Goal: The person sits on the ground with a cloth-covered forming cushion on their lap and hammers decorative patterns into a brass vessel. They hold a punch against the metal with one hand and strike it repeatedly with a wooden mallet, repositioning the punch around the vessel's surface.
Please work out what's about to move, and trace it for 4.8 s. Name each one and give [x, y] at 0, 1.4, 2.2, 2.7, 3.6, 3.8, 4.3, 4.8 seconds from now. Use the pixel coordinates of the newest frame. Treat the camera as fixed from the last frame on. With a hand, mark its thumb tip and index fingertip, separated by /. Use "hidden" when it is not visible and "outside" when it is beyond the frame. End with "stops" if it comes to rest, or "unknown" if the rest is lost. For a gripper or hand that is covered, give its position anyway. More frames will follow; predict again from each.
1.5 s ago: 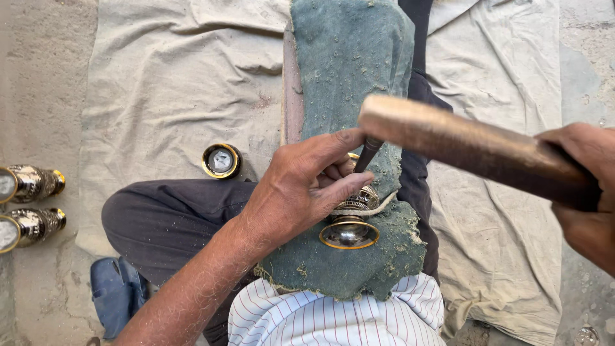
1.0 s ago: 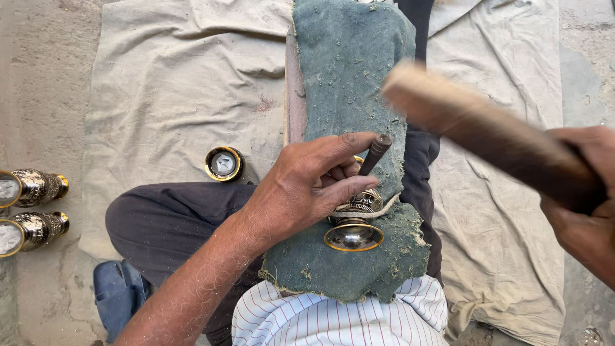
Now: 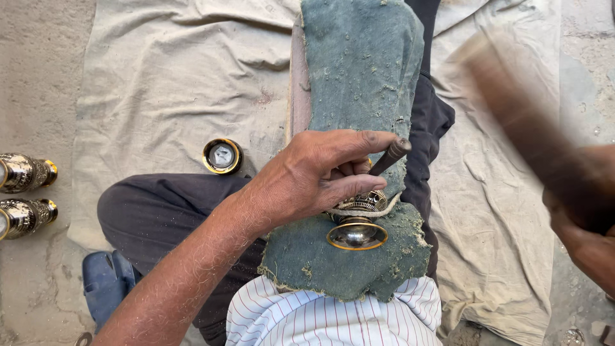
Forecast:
wooden mallet: [538, 135] [500, 80] [511, 101] [543, 98] [576, 66] [520, 86] [489, 92] [506, 69]
dark metal punch: [386, 161] [354, 153] [360, 155] [364, 155] [355, 150] [338, 147] [344, 154] [348, 155]
left hand: [380, 190]/[398, 139] [362, 179]/[355, 132] [365, 185]/[365, 134] [367, 187]/[373, 134] [361, 180]/[363, 132] [352, 174]/[342, 136] [355, 180]/[345, 137] [356, 184]/[348, 135]
right hand: [543, 201]/[539, 189] [554, 140]/[540, 100] [552, 161]/[546, 143] [556, 167]/[555, 152] [570, 164]/[561, 144] [566, 141]/[557, 121] [557, 128]/[546, 109] [563, 135]/[552, 116]

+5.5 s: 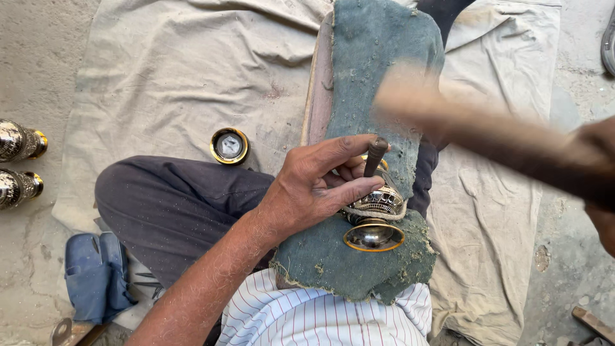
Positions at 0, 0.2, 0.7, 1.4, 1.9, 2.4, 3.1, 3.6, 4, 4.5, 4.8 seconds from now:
wooden mallet: [514, 142] [527, 118] [510, 154] [579, 62] [551, 80] [604, 101] [600, 170] [562, 130] [529, 156] [497, 190] [534, 157]
dark metal punch: [373, 161] [374, 160] [376, 162] [380, 147] [375, 151] [399, 152] [403, 154] [407, 160] [409, 161] [423, 172] [418, 167]
left hand: [377, 186]/[380, 140] [377, 186]/[382, 139] [378, 188]/[387, 143] [381, 180]/[393, 133] [376, 182]/[379, 139] [389, 185]/[408, 137] [399, 186]/[415, 134] [396, 190]/[418, 144] [399, 194]/[426, 151] [411, 198]/[440, 157] [404, 197]/[429, 154]
right hand: [566, 171]/[558, 152] [567, 173]/[557, 154] [569, 176]/[559, 157] [571, 155]/[560, 136] [570, 158]/[558, 141] [559, 178]/[574, 181] [548, 188]/[566, 173] [526, 203]/[532, 194] [532, 208]/[542, 188] [510, 222]/[520, 216] [505, 220]/[515, 199]

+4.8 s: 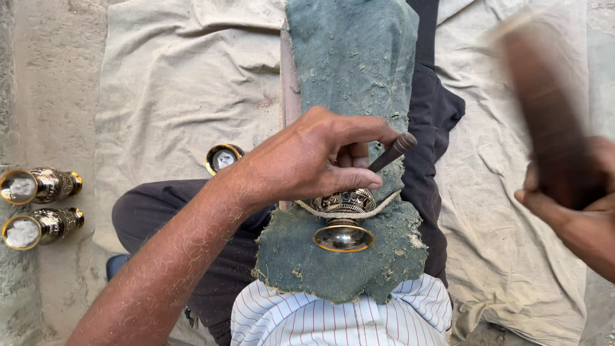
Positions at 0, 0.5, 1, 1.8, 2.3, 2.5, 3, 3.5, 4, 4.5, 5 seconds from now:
wooden mallet: [550, 120] [573, 169] [538, 146] [528, 193] [476, 192] [491, 208] [404, 178] [537, 143] outside [539, 133] [569, 100]
dark metal punch: [389, 156] [407, 163] [402, 165] [412, 174] [409, 172] [324, 161] [358, 228] [339, 150] [365, 151] [369, 151] [373, 149]
left hand: [378, 189]/[400, 140] [392, 190]/[415, 146] [387, 196]/[415, 146] [388, 202]/[425, 160] [387, 198]/[414, 161] [343, 195]/[351, 150] [334, 244]/[343, 212] [345, 180]/[341, 135] [372, 179]/[364, 128] [374, 180]/[363, 130] [376, 183]/[377, 128]
right hand: [525, 198]/[533, 172] [510, 207]/[541, 180] [501, 214]/[513, 189] [482, 239]/[493, 219] [485, 250]/[493, 233] [454, 241]/[469, 226] [390, 234]/[378, 185] [493, 213]/[512, 161] [569, 187]/[588, 146] outside/[591, 114] outside

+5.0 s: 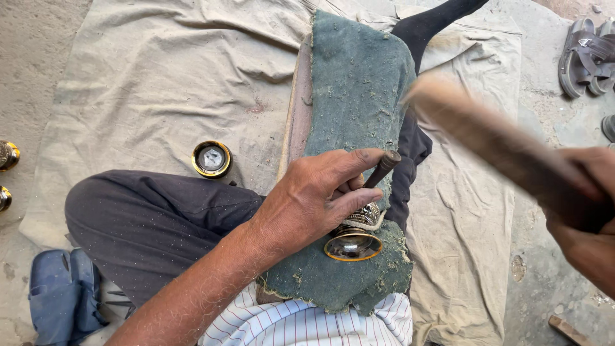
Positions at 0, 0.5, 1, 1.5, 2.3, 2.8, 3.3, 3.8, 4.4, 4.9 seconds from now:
wooden mallet: [514, 159] [563, 134] [580, 145] [534, 202] [505, 153] [502, 154] [542, 121] [527, 157] [578, 117] outside
dark metal punch: [379, 172] [383, 173] [390, 176] [392, 180] [366, 169] [367, 170] [370, 170] [374, 172] [378, 172] [380, 173]
left hand: [376, 202]/[385, 154] [382, 203]/[390, 157] [383, 205]/[398, 159] [381, 207]/[397, 159] [371, 197]/[367, 150] [371, 199]/[370, 150] [373, 202]/[375, 152] [373, 200]/[381, 153] [375, 203]/[386, 155] [376, 204]/[389, 157]
right hand: [557, 216]/[546, 175] [554, 217]/[544, 182] [553, 229]/[549, 200] [563, 242]/[565, 234] [569, 191]/[555, 158] [569, 199]/[554, 157] [561, 201]/[550, 167] [563, 207]/[553, 177] [564, 211]/[558, 175] [561, 219]/[568, 183]

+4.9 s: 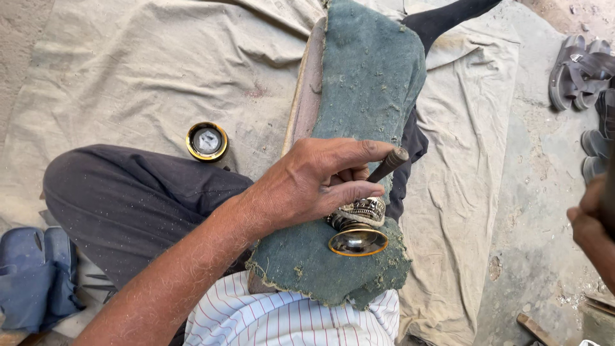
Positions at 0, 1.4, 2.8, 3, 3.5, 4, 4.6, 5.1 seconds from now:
wooden mallet: [609, 197] [533, 148] [516, 206] [557, 181] [501, 212] [519, 171] [541, 146] [567, 198]
dark metal punch: [384, 168] [394, 167] [403, 175] [403, 175] [404, 177] [403, 164] [399, 167] [398, 165]
left hand: [378, 199]/[396, 152] [387, 195]/[400, 149] [389, 200]/[413, 156] [391, 201]/[416, 157] [396, 203]/[425, 164] [391, 192]/[409, 148] [385, 199]/[403, 154] [390, 193]/[413, 145]
right hand: [545, 225]/[555, 192] [507, 224]/[518, 173] [505, 247]/[521, 216] [513, 255]/[521, 234] [511, 263]/[528, 248] [494, 238]/[511, 205] [501, 232]/[512, 217] [520, 224]/[526, 200]

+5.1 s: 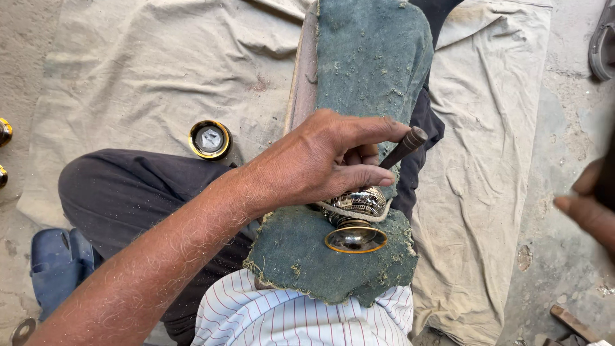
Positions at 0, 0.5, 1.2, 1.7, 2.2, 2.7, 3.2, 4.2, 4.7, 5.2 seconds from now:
wooden mallet: [607, 178] [520, 153] [535, 112] [481, 206] [403, 262] [403, 211] [403, 211] [429, 242] [440, 253] [468, 248]
dark metal punch: [400, 151] [391, 148] [382, 150] [313, 172] [318, 213] [322, 247] [299, 248] [410, 200] [404, 206] [409, 204]
engraved brass vase: [358, 204] [358, 204] [358, 204] [358, 204] [347, 187] [344, 192] [351, 196] [356, 242] stops
left hand: [393, 182]/[416, 128] [383, 184]/[395, 130] [372, 186]/[384, 141] [317, 181]/[325, 171] [351, 237]/[348, 230] [326, 229]/[322, 231] [312, 239]/[297, 232] [395, 224]/[416, 191] [382, 222]/[404, 199] [390, 220]/[419, 192]
right hand: [551, 209]/[558, 181] [542, 203]/[551, 173] [539, 196]/[552, 149] [459, 237]/[483, 212] [409, 276]/[420, 260] [356, 256]/[370, 232] [366, 238]/[369, 224] [395, 289]/[410, 262] [403, 298]/[418, 274] [410, 288]/[428, 271]

